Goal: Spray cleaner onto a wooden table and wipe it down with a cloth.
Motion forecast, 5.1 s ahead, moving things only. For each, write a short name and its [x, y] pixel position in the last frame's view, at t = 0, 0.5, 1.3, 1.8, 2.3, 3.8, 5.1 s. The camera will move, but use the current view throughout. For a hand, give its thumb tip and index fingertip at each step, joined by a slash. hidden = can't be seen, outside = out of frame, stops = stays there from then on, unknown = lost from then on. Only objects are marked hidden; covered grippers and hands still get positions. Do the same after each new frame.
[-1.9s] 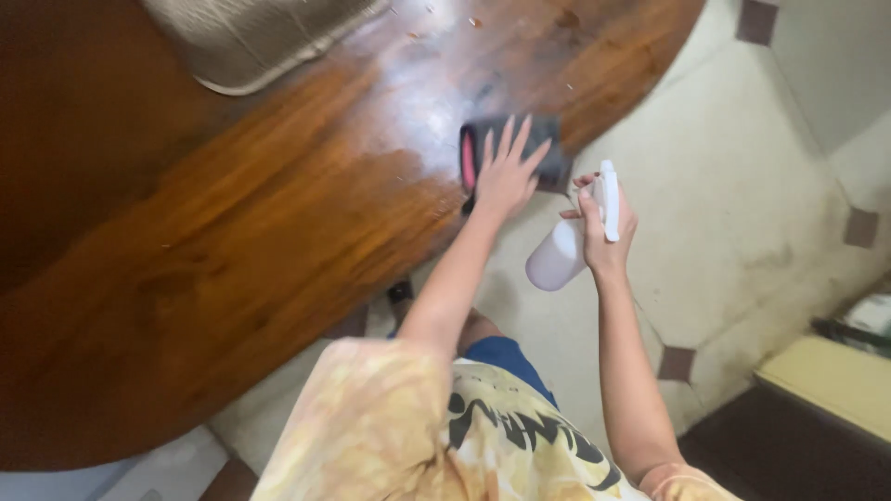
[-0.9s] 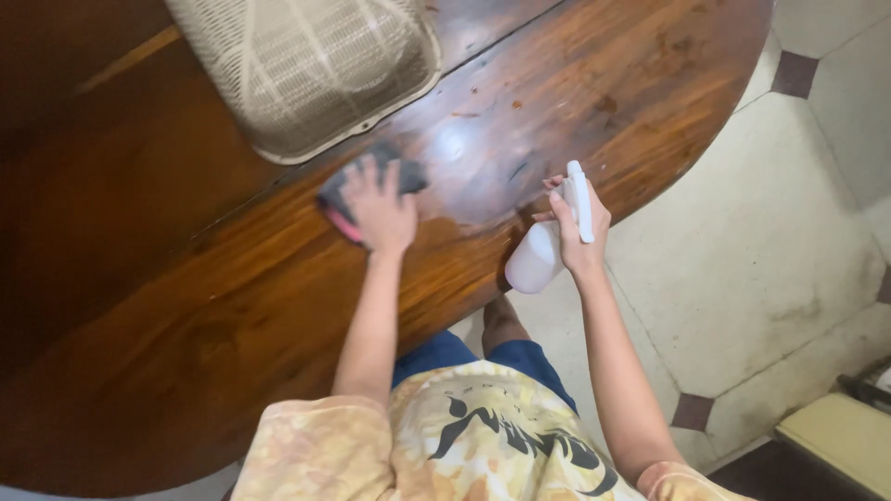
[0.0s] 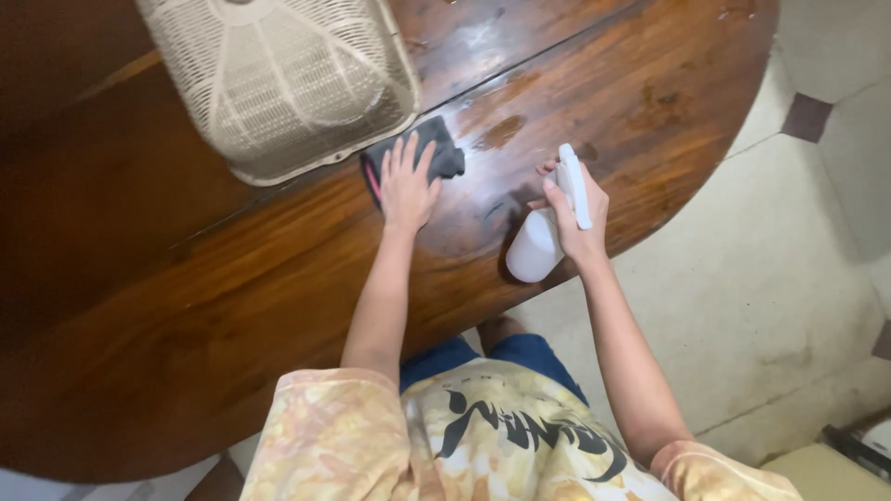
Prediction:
gray and pink cloth: [412, 161] [266, 248] [550, 129] [270, 280] [431, 264] [421, 240] [708, 113]
white spray bottle: [547, 227] [520, 246] [620, 283] [532, 263] [591, 284] [643, 312] [723, 290]
left hand: [439, 181]/[431, 142] [297, 245]/[269, 226] [577, 152]/[586, 109] [304, 288]/[277, 260] [464, 281]/[456, 241] [446, 252]/[431, 218] [727, 143]/[758, 105]
right hand: [550, 180]/[550, 160] [521, 197]/[523, 176] [646, 244]/[650, 225] [545, 219]/[551, 195] [612, 240]/[617, 220] [645, 270]/[642, 268] [751, 257]/[746, 249]

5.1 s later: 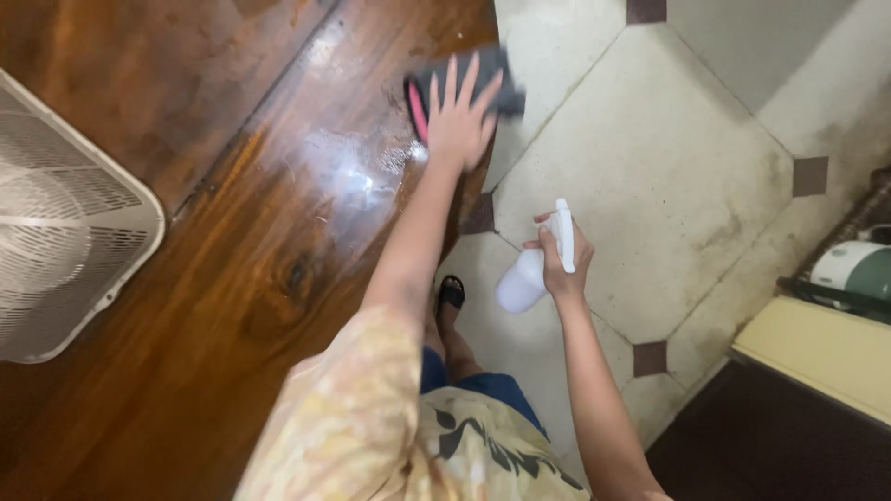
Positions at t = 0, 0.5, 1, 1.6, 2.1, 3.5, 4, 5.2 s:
gray and pink cloth: [462, 95] [281, 340] [341, 290] [425, 77] [261, 300] [277, 198] [318, 489] [426, 125]
white spray bottle: [535, 267] [447, 264] [461, 253] [473, 173] [315, 208] [324, 190] [271, 363] [508, 37]
left hand: [495, 115]/[500, 70] [321, 350]/[301, 315] [379, 284]/[344, 258] [461, 96]/[447, 50] [303, 300]/[267, 270] [311, 184]/[259, 168] [317, 480]/[304, 493] [450, 122]/[427, 90]
right hand: [546, 226]/[542, 218] [439, 224]/[436, 215] [447, 211]/[444, 202] [468, 126]/[463, 119] [272, 175]/[272, 163] [266, 175]/[261, 169] [214, 376]/[211, 372] outside

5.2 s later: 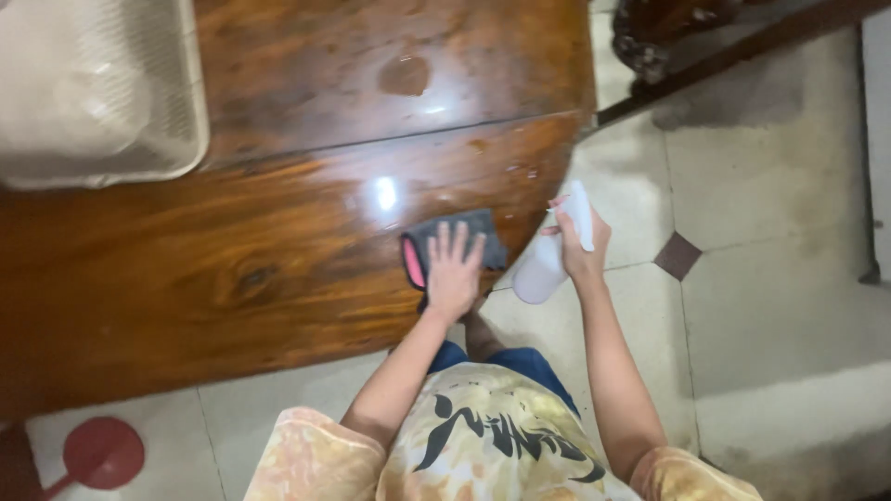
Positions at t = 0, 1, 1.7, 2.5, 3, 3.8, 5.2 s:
gray and pink cloth: [452, 249] [466, 245] [523, 163] [496, 204] [398, 260] [517, 208] [428, 295]
white spray bottle: [550, 253] [586, 250] [582, 245] [570, 262] [538, 286] [574, 265] [520, 253]
left hand: [470, 261]/[472, 228] [469, 269]/[496, 241] [529, 190]/[561, 162] [510, 233]/[524, 193] [417, 285]/[418, 246] [538, 242]/[557, 206] [444, 324]/[460, 290]
right hand: [560, 211]/[556, 203] [595, 209]/[590, 203] [595, 205]/[590, 200] [576, 222]/[573, 217] [533, 237]/[532, 236] [578, 224]/[575, 219] [520, 209]/[517, 201]

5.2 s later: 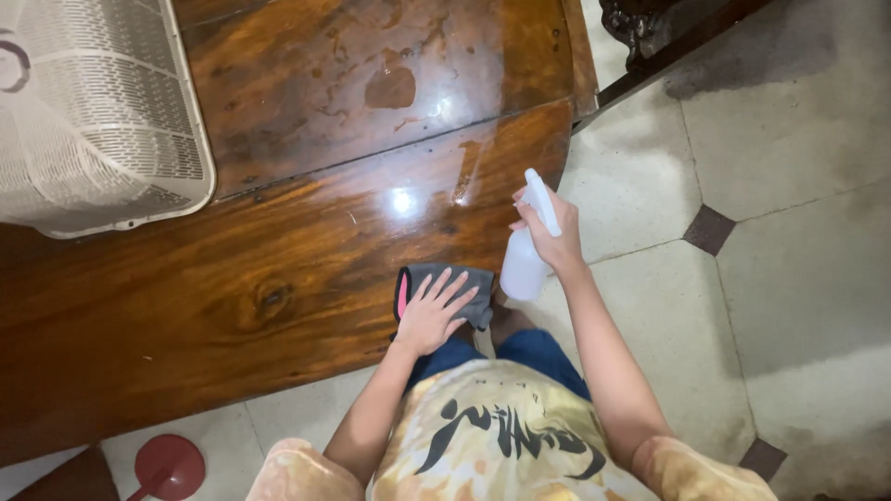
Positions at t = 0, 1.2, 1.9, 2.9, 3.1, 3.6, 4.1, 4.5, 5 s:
gray and pink cloth: [444, 296] outside [442, 249] outside [404, 2] [450, 218] [454, 37] outside outside
white spray bottle: [528, 248] [591, 48] [519, 122] [518, 64] [528, 65] [532, 105] [546, 31] outside outside
left hand: [462, 324]/[475, 289] outside [472, 263]/[466, 228] outside [437, 12]/outside [482, 237]/[475, 198] [486, 51]/[482, 9] outside outside
right hand: [523, 204]/[520, 196] outside/[578, 4] [508, 72]/[500, 71] [510, 25]/[502, 25] [521, 22]/[514, 18] [519, 55]/[511, 53] outside outside outside

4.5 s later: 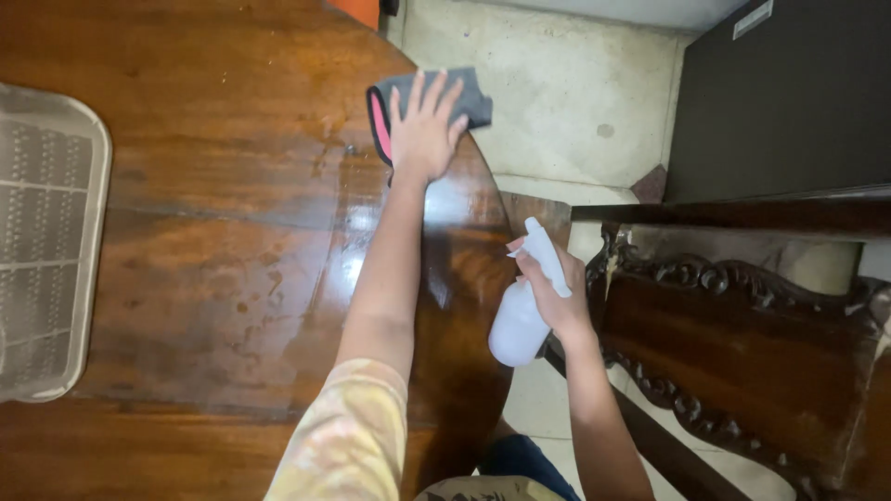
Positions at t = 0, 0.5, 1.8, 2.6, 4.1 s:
gray and pink cloth: [427, 110] [479, 206] [310, 324] [311, 244] [190, 439]
white spray bottle: [526, 302] [539, 317] [376, 426] [366, 406] [271, 427]
left hand: [465, 120]/[460, 81] [513, 223]/[510, 185] [343, 345]/[341, 307] [346, 262]/[335, 223] [224, 459]/[221, 421]
right hand: [520, 252]/[516, 244] [541, 264]/[536, 255] [376, 377]/[377, 360] [363, 354]/[364, 341] [247, 377]/[264, 362]

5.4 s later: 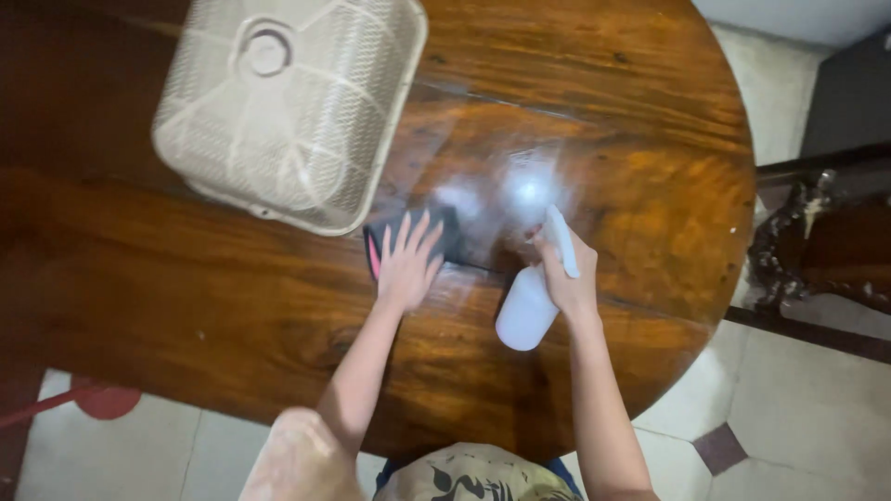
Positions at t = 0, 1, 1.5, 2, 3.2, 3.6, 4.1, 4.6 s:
gray and pink cloth: [412, 244] [440, 101] [406, 171] [375, 250] [453, 91] [542, 299] [575, 329] [630, 200]
white spray bottle: [535, 289] [539, 249] [535, 253] [510, 291] [595, 256] [620, 328] [681, 335] [776, 247]
left hand: [442, 260]/[440, 224] [469, 84]/[431, 63] [435, 166]/[397, 144] [402, 241]/[368, 222] [488, 90]/[466, 56] [569, 319]/[576, 278] [612, 359]/[624, 326] [664, 203]/[655, 164]
right hand: [541, 239]/[537, 230] [543, 204]/[542, 194] [542, 208]/[539, 199] [514, 245]/[506, 235] [612, 212]/[609, 202] [643, 282]/[638, 271] [707, 283]/[699, 275] [793, 191]/[775, 184]

